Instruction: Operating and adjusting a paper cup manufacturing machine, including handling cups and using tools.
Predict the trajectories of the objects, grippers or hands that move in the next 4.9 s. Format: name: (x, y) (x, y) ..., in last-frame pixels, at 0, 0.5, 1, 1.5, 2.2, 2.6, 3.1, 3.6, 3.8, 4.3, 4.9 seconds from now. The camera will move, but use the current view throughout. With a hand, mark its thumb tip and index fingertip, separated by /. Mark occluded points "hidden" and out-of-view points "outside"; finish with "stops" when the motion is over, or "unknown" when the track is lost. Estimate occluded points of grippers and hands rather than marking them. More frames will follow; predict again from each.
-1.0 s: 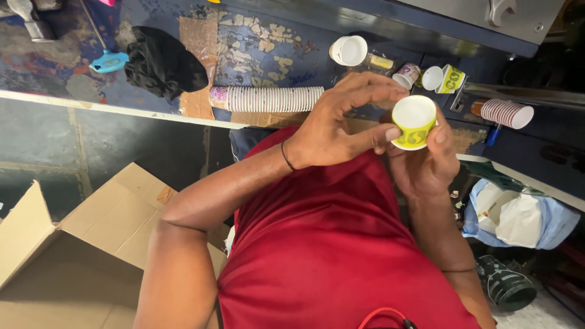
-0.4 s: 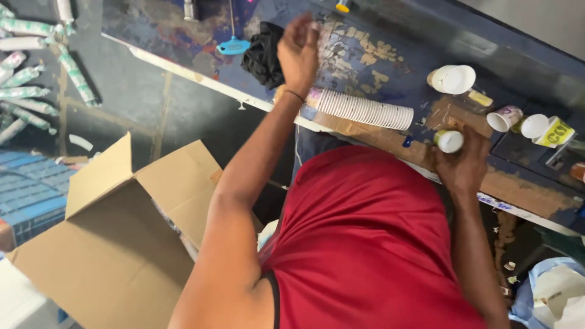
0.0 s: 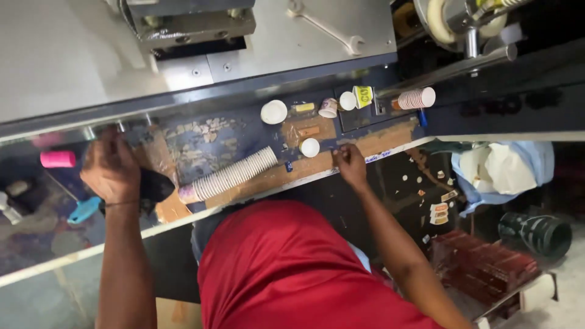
left hand: (119, 138)/(116, 133) (124, 143)/(129, 127) (126, 138)/(131, 126) (126, 138)/(128, 125) (125, 135)/(130, 130) (125, 136)/(127, 129) (130, 135)/(136, 130) (126, 138)/(129, 126) (124, 138)/(127, 125) (123, 138)/(125, 129) (121, 137)/(125, 130)

